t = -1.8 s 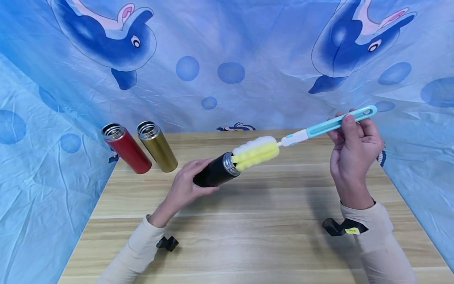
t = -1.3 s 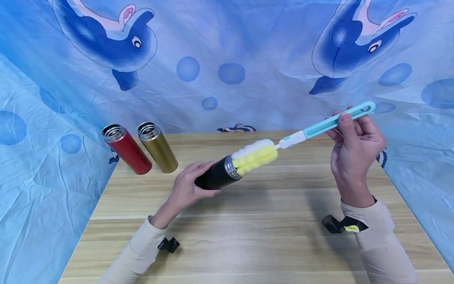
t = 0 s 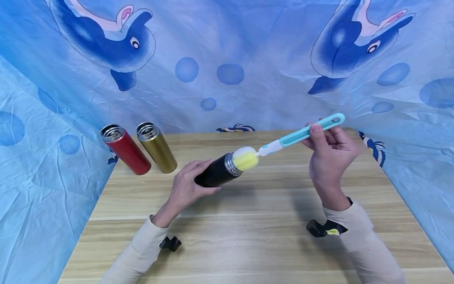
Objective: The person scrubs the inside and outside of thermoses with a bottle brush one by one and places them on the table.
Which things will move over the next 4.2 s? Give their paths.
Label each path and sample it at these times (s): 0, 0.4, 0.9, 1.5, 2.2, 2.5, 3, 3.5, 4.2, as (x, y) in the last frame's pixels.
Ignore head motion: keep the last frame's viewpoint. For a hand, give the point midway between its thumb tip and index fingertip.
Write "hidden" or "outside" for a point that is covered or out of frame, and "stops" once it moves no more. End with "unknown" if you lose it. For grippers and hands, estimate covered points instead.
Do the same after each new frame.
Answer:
bottle brush with yellow sponge and teal handle: (277, 144) (272, 149) (267, 152) (260, 156) (249, 161) (247, 164) (242, 165) (241, 166) (249, 164)
right hand: (314, 123) (307, 126) (301, 134) (290, 137) (276, 145) (272, 149) (263, 154) (260, 156) (278, 148)

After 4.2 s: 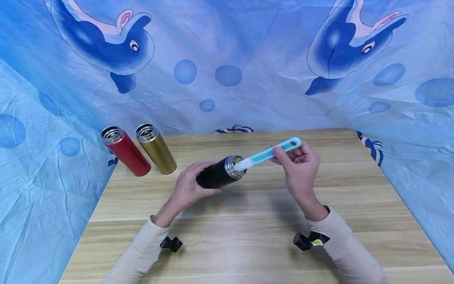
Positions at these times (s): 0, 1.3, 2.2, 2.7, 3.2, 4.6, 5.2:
right hand: (275, 148) (280, 148) (265, 152) (260, 154) (255, 156) (275, 145) (281, 141)

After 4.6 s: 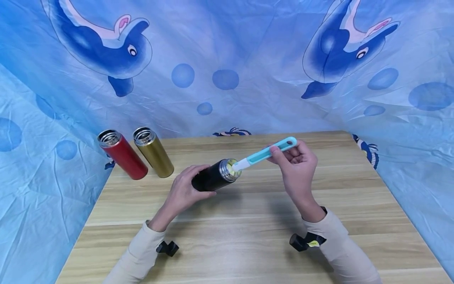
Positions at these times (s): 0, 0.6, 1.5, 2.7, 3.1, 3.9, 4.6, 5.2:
black thermos: (213, 177) (210, 176) (207, 176) (203, 175) stops
bottle brush with yellow sponge and teal handle: (245, 163) (248, 161) (256, 156) (264, 156) (267, 155) (273, 155) (278, 157) (282, 155)
left hand: (208, 181) (204, 180) (201, 180) (198, 180) stops
right hand: (272, 147) (278, 144) (289, 139) (300, 139) (303, 140) (313, 143) (319, 146) (324, 147)

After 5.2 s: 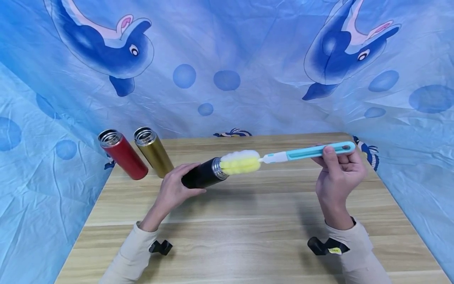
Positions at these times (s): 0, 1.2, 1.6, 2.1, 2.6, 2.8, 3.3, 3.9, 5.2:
bottle brush with yellow sponge and teal handle: (284, 156) (280, 159) (277, 152) (276, 149) (280, 148) (281, 148) (283, 150) (285, 155) (288, 163)
right hand: (326, 148) (322, 146) (317, 143) (316, 140) (318, 141) (318, 141) (319, 143) (322, 146) (328, 147)

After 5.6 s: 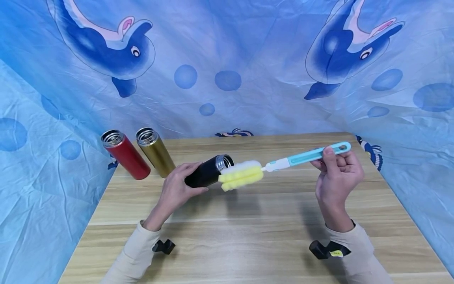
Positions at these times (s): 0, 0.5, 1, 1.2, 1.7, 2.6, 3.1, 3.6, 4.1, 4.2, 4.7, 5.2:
black thermos: (207, 172) (205, 173) (208, 176) (208, 176) (206, 179) (209, 183) (214, 186) (219, 191) stops
bottle brush with yellow sponge and teal handle: (285, 163) (281, 159) (280, 152) (279, 152) (282, 152) (289, 149) (286, 151) (276, 147) (268, 145) (268, 146) (266, 151) (266, 154)
left hand: (200, 177) (199, 177) (201, 179) (202, 178) (204, 179) (205, 179) (206, 180) (211, 185) stops
right hand: (325, 148) (322, 146) (321, 146) (321, 146) (324, 147) (332, 145) (328, 144) (315, 143) (305, 141) (304, 141) (303, 146) (302, 148)

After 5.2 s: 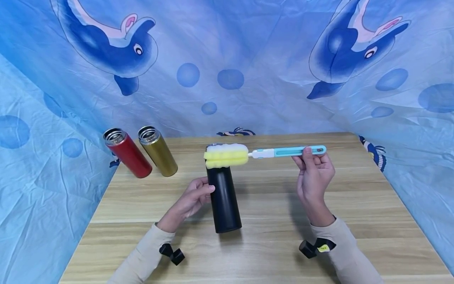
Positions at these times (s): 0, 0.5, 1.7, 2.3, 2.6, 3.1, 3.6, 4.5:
black thermos: (223, 190) (222, 190) (216, 179) (214, 173) (214, 173) (212, 172) (215, 174) (217, 177)
bottle brush with yellow sponge and teal handle: (269, 153) (272, 153) (275, 166) (273, 175) (272, 182) (270, 191) (271, 181) (271, 166)
left hand: (214, 185) (214, 186) (207, 178) (206, 173) (206, 171) (205, 170) (206, 172) (207, 176)
right hand: (305, 148) (309, 147) (310, 156) (307, 163) (306, 168) (304, 174) (305, 168) (305, 155)

